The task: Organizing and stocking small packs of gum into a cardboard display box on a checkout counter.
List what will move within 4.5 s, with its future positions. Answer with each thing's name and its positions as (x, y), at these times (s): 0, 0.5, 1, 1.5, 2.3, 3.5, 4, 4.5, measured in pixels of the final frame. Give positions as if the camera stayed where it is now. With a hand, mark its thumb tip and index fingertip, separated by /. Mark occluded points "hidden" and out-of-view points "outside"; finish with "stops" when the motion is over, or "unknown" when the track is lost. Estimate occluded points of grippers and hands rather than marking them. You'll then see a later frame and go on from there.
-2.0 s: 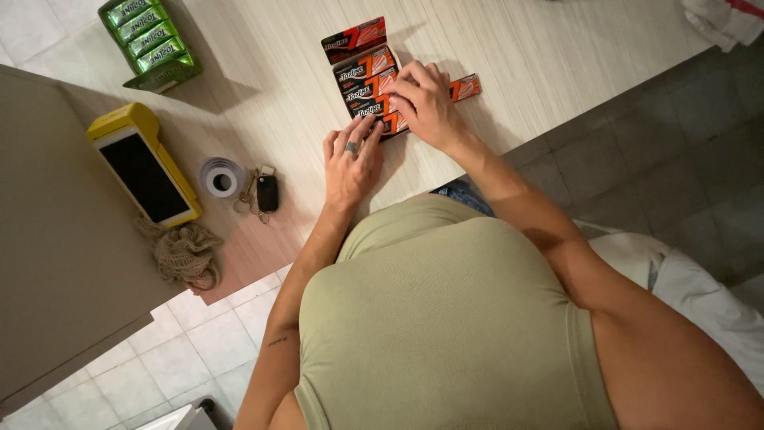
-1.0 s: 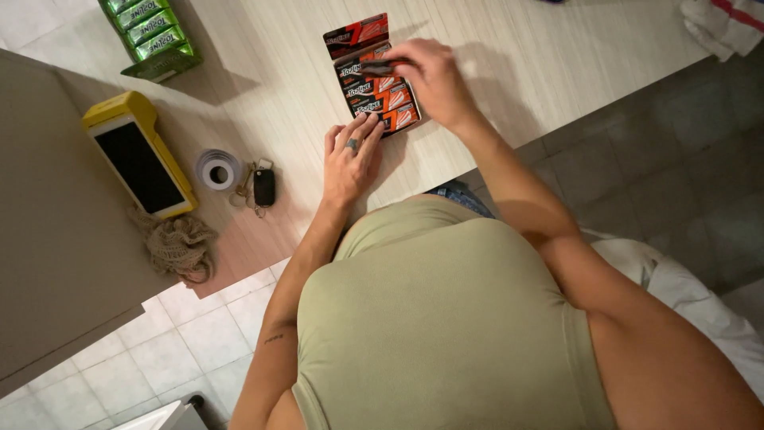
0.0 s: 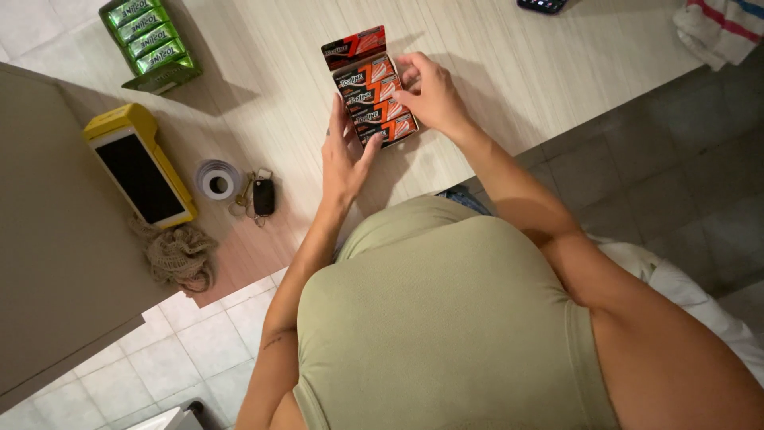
orange and black gum display box: (371, 91) (369, 93) (359, 129) (347, 122) (265, 42) (245, 34) stops
green gum display box: (150, 44) (150, 44) (150, 44) (150, 44) (150, 44) (150, 44) (160, 77) (276, 110)
left hand: (379, 135)/(336, 95) (405, 130)/(345, 73) (326, 147)/(368, 89) (294, 133)/(327, 77) (303, 158)/(271, 125) (293, 154)/(290, 130) (156, 99)/(166, 94) (300, 149)/(304, 152)
right hand: (394, 95)/(398, 62) (390, 111)/(399, 100) (425, 104)/(411, 76) (394, 134)/(379, 128) (312, 69)/(315, 75) (319, 75)/(304, 42) (336, 116)/(327, 107) (341, 87)/(338, 80)

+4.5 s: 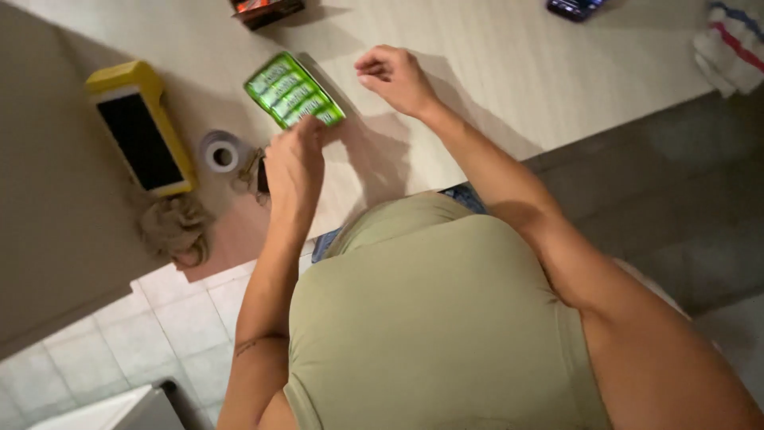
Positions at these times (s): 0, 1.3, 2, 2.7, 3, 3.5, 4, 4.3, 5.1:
orange and black gum display box: (267, 11) (260, 11) (200, 27) (194, 22) stops
green gum display box: (295, 94) (391, 100) (388, 97) (365, 72) stops
green Topline gum pack: hidden (425, 112) (425, 112) (425, 112) (404, 112) (421, 104) (461, 64) (455, 77) (433, 85)
green Topline gum pack: hidden (400, 98) (400, 98) (400, 98) (400, 98) (400, 98) (400, 98) (406, 81) (443, 64)
left hand: (315, 136)/(318, 140) (247, 37)/(246, 32) (187, 57)/(186, 55) (362, 111)/(365, 108) (373, 119)/(372, 123) (386, 115)/(383, 112) (373, 113)/(369, 94) (369, 113)/(365, 96) (379, 116)/(372, 95)
right hand: (359, 77)/(357, 69) (423, 134)/(431, 94) (416, 138)/(426, 91) (380, 125)/(402, 80) (384, 129)/(401, 90) (422, 127)/(419, 93) (455, 68)/(451, 54) (451, 72)/(454, 54) (441, 59)/(439, 45)

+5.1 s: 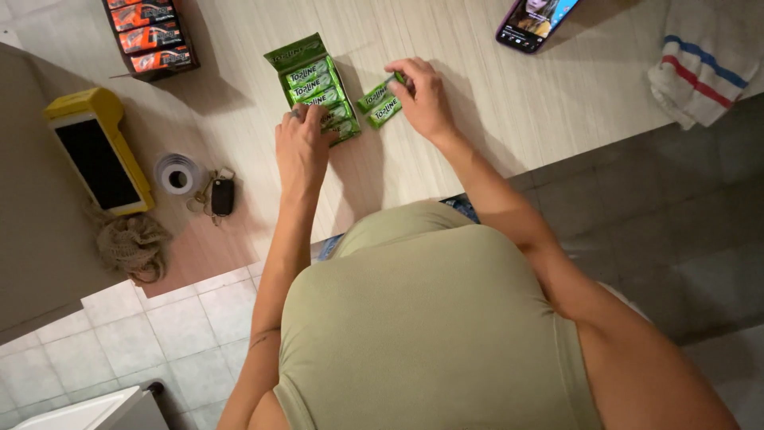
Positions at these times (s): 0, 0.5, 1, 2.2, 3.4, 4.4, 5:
green Topline gum pack: (320, 99) (320, 102) (365, 80) (372, 77) stops
green Topline gum pack: (312, 87) (312, 87) (309, 86) (368, 56) stops
green Topline gum pack: (307, 74) (307, 74) (307, 74) (308, 70) (360, 37) (357, 47) (357, 47)
green Topline gum pack: hidden hidden hidden hidden hidden (321, 87) (366, 39)
left hand: (330, 136)/(322, 116) (322, 131)/(321, 114) (317, 103)/(323, 90) (303, 97)/(302, 79) (303, 95)/(303, 70) (309, 91)/(307, 84) (302, 104)/(307, 78)
right hand: (391, 84)/(387, 71) (395, 86)/(394, 79) (377, 75)/(375, 60) (379, 49)/(383, 36) (377, 24)/(376, 14) (336, 81)/(330, 60) (376, 35)/(377, 23)

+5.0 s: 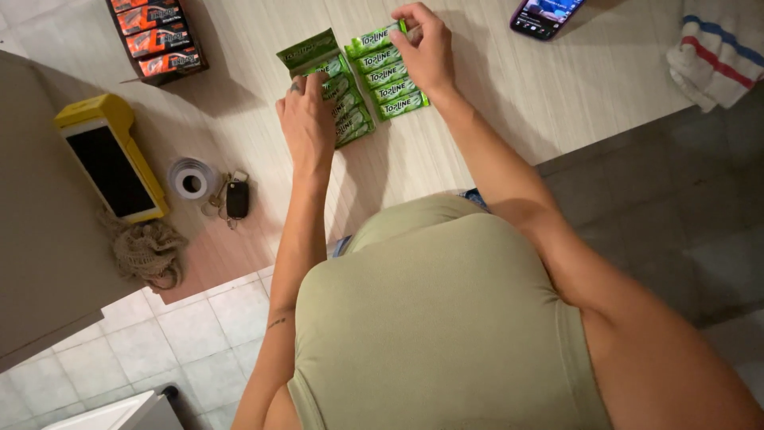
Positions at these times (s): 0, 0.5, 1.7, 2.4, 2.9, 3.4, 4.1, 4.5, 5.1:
green Topline gum pack: (382, 36) hidden (387, 63) (387, 63) (387, 63) (387, 63) (387, 63) hidden hidden
green Topline gum pack: (334, 87) (356, 84) hidden hidden hidden hidden hidden hidden hidden
green Topline gum pack: hidden hidden (373, 89) (395, 79) (394, 79) (394, 79) (394, 79) (394, 79) hidden
green Topline gum pack: hidden hidden hidden (338, 106) (372, 110) (398, 96) stops
green Topline gum pack: hidden hidden hidden hidden hidden (342, 113) (369, 109) (394, 62) (390, 63)
green Topline gum pack: hidden hidden hidden hidden hidden hidden (351, 123) (332, 118) (373, 108)
left hand: (317, 105)/(322, 78) (355, 95)/(350, 87) (357, 112)/(355, 90) (329, 134)/(344, 120) (364, 114)/(364, 113) (341, 132)/(343, 115) (370, 130)/(357, 116) (327, 134)/(335, 107) (371, 113)/(369, 102)
right hand: (392, 32)/(392, 19) (359, 81)/(354, 67) (376, 88)/(371, 78) (406, 74)/(415, 67) (380, 114)/(370, 107) (406, 91)/(411, 83) (374, 111)/(368, 99) (409, 49)/(412, 43) (386, 98)/(383, 89)

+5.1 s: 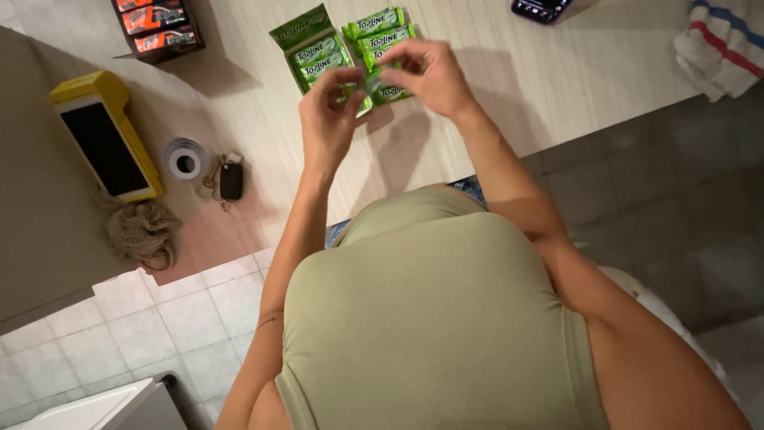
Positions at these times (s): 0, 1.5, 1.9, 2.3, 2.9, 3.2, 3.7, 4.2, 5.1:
green Topline gum pack: (368, 86) hidden (389, 53) stops
green Topline gum pack: hidden (376, 67) (396, 11) (383, 24) hidden hidden hidden hidden hidden
green Topline gum pack: hidden (359, 71) (334, 76) (344, 91) (389, 28) (386, 33) (385, 35) hidden hidden
green Topline gum pack: hidden hidden hidden hidden (334, 80) (334, 80) (335, 80) (345, 70) (392, 33)
left hand: (364, 91)/(363, 78) (359, 88)/(353, 81) (327, 93)/(330, 73) (341, 104)/(345, 83) (324, 102)/(324, 67) (331, 112)/(331, 78) (314, 96)/(323, 75) (331, 87)/(334, 75) (316, 110)/(332, 76)
right hand: (380, 76)/(378, 66) (369, 79)/(369, 50) (411, 6)/outside (395, 21)/(396, 4) (402, 24)/(406, 11) (401, 25)/(408, 16) (404, 21)/(406, 20) (361, 81)/(342, 54) (408, 26)/(410, 16)

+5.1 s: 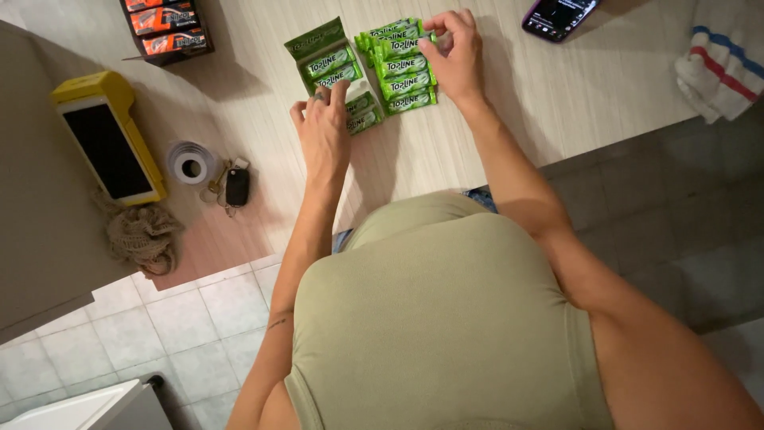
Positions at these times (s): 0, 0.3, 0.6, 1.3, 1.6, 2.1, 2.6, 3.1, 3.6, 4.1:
green Topline gum pack: (356, 105) (352, 91) (384, 77) (411, 67) (411, 67) hidden hidden hidden hidden hidden
green Topline gum pack: (363, 121) (363, 121) (363, 121) (366, 120) (376, 108) (417, 43) (410, 46) (411, 43) hidden hidden
green Topline gum pack: (335, 79) (335, 79) (335, 79) (335, 79) (335, 79) (341, 75) (345, 83) (373, 102) (414, 56) (409, 55)
green Topline gum pack: (327, 63) (327, 63) (327, 63) (327, 63) (327, 63) (327, 63) (327, 63) (327, 63) (342, 76) (352, 96)
left hand: (327, 119)/(346, 86) (341, 100)/(348, 80) (359, 103)/(357, 78) (328, 130)/(346, 106) (346, 121)/(355, 92) (335, 97)/(348, 78) (337, 95)/(340, 76) (377, 114)/(369, 101) (318, 92)/(330, 66) (347, 104)/(349, 91)
right hand: (422, 40)/(426, 31) (402, 57)/(405, 44) (397, 73)/(394, 61) (420, 70)/(424, 53) (391, 107)/(368, 98) (434, 33)/(440, 17) (436, 41)/(439, 30) (382, 100)/(376, 82) (430, 59)/(431, 47) (373, 98)/(377, 66)

